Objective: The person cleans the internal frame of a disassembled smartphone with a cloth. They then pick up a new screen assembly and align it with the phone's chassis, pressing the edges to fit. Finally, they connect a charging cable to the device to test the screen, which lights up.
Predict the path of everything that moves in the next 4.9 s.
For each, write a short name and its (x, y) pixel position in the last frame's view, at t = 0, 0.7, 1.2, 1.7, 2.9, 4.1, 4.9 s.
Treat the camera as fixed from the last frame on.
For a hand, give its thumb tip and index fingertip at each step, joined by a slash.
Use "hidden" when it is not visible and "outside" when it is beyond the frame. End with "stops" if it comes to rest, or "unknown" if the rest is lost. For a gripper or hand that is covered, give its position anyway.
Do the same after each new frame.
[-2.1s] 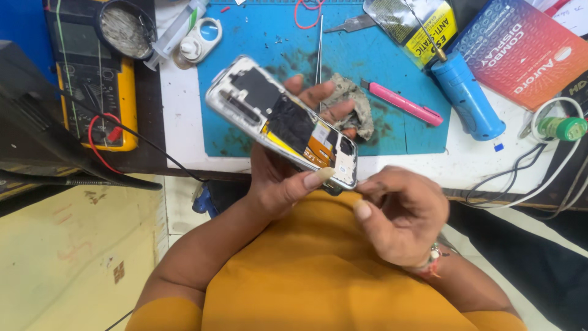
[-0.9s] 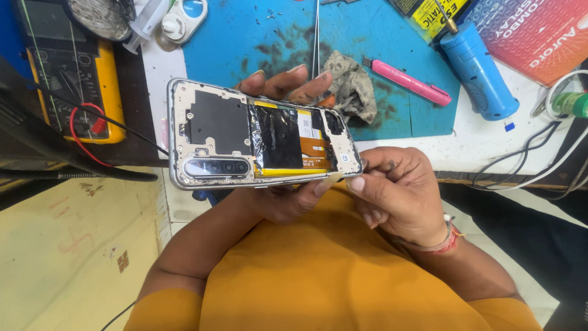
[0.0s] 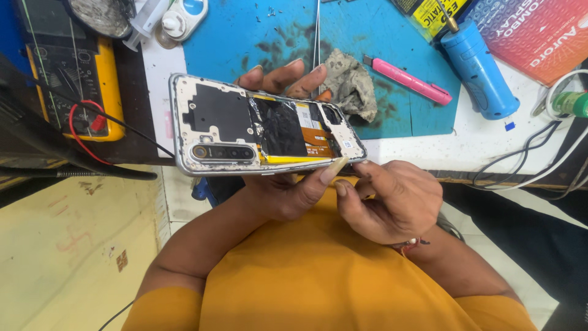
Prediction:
smartphone with new screen and open back: (266, 127) (270, 127) (276, 118) (282, 114) (308, 108) (318, 110) (325, 112)
left hand: (333, 168)/(263, 82) (337, 172)/(269, 83) (337, 167)/(273, 80) (339, 169)/(279, 76) (324, 141)/(332, 83) (321, 130)/(337, 91) (319, 131)/(341, 94)
right hand: (344, 179)/(359, 155) (345, 174)/(355, 156) (344, 172)/(358, 161) (347, 173)/(354, 167) (335, 178)/(353, 155) (349, 175)/(360, 157) (350, 178)/(361, 152)

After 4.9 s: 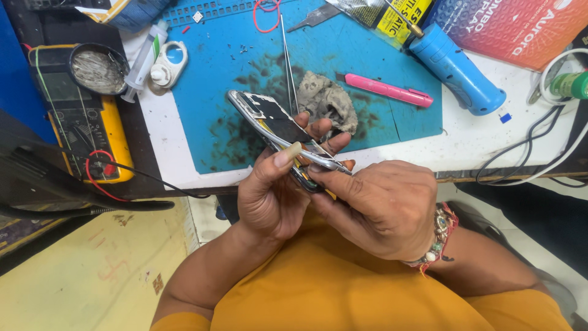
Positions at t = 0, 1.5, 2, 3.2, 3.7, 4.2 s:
smartphone with new screen and open back: (287, 136) (281, 137) (285, 139) (315, 257) (314, 253) (316, 246)
left hand: (283, 154)/(307, 114) (286, 163)/(302, 111) (289, 168)/(302, 114) (317, 250)/(262, 288) (313, 241)/(264, 268) (319, 235)/(274, 260)
right hand: (319, 196)/(319, 172) (323, 202)/(316, 179) (325, 205)/(321, 182) (335, 225)/(351, 197) (329, 219)/(344, 201) (327, 221)/(334, 191)

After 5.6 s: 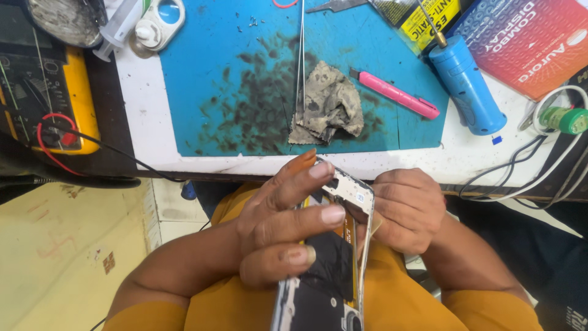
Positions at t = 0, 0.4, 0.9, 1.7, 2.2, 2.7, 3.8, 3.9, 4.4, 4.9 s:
smartphone with new screen and open back: (329, 262) (320, 265) (286, 242) (279, 123) (279, 122) (270, 121) (308, 126) (309, 127) (323, 135) (321, 128)
left hand: (325, 241)/(293, 253) (335, 251)/(290, 263) (321, 239)/(280, 182) (303, 171)/(298, 79) (311, 177)/(297, 80) (303, 170)/(287, 76) (311, 139)/(309, 125) (312, 142)/(311, 126) (324, 146)/(330, 129) (317, 135)/(326, 123)
right hand: (352, 224)/(366, 210) (350, 221)/(366, 206) (348, 206)/(362, 196) (324, 202)/(349, 189) (336, 201)/(342, 190) (325, 200)/(351, 183) (356, 148)/(368, 134) (356, 151)/(369, 138) (361, 147)/(373, 133) (319, 176)/(366, 115)

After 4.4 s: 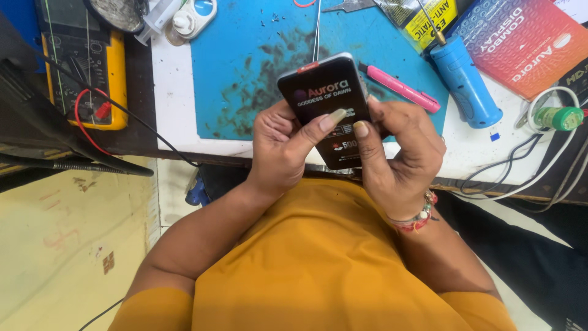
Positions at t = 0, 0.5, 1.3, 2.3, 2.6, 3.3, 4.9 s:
smartphone with new screen and open back: (329, 110) (328, 104) (326, 150) (308, 128) (323, 144) (321, 128) (316, 101)
left hand: (330, 121)/(335, 105) (324, 111)/(332, 102) (296, 194)/(346, 121) (271, 159)/(335, 88) (289, 183)/(356, 111) (278, 155)/(349, 90) (289, 136)/(335, 73)
right hand: (363, 122)/(374, 106) (324, 152)/(368, 88) (319, 204)/(373, 118) (374, 202)/(407, 173) (378, 202)/(405, 179) (434, 186)/(446, 176) (466, 182)/(464, 178)

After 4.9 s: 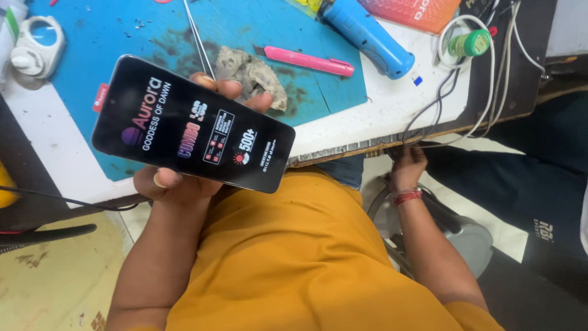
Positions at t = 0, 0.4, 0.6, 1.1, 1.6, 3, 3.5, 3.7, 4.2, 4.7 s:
smartphone with new screen and open back: (193, 124) (194, 139) (197, 146) (197, 156) (187, 151) (182, 142) (184, 143) (185, 144) (166, 154) (185, 142)
left hand: (172, 172)/(206, 87) (170, 186)/(214, 92) (171, 196)/(214, 99) (168, 205)/(219, 108) (159, 195)/(206, 103) (134, 176)/(202, 104) (138, 179)/(206, 104) (141, 179)/(205, 108) (116, 191)/(193, 104) (108, 157)/(220, 101)
right hand: (406, 138)/(404, 135) (426, 147)/(449, 138) (434, 136)/(442, 128) (396, 187)/(396, 193) (374, 160)/(377, 157) (409, 147)/(404, 144) (403, 146)/(400, 151) (357, 124)/(367, 111) (376, 117)/(381, 109) (462, 192)/(441, 187)

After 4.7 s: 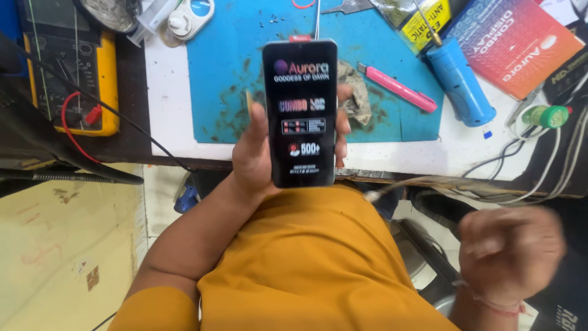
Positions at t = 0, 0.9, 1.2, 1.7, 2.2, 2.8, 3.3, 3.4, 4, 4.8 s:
smartphone with new screen and open back: (301, 114) (318, 135) (273, 89) (276, 95) (278, 98) (283, 108) (261, 81) (262, 84) (267, 84) (297, 103)
white charging cable: (413, 182) (507, 10) (344, 153) (335, 152) (373, 125) (383, 140) (343, 139) (342, 131) (346, 136) (357, 179)
left hand: (250, 106)/(333, 90) (287, 135)/(350, 111) (213, 57)/(289, 51) (217, 66)/(288, 53) (314, 115)/(304, 80) (316, 131)/(324, 105) (263, 78)/(273, 43) (265, 80)/(274, 45) (292, 98)/(289, 67) (329, 127)/(332, 100)
right hand: (527, 232)/(505, 223) (485, 51)/(477, 31) (345, 161)/(351, 155) (329, 158)/(340, 147) (340, 135)/(348, 150) (348, 141)/(354, 129) (348, 143)/(351, 127) (348, 140)/(353, 124) (349, 138)/(357, 132) (355, 138)/(359, 104)

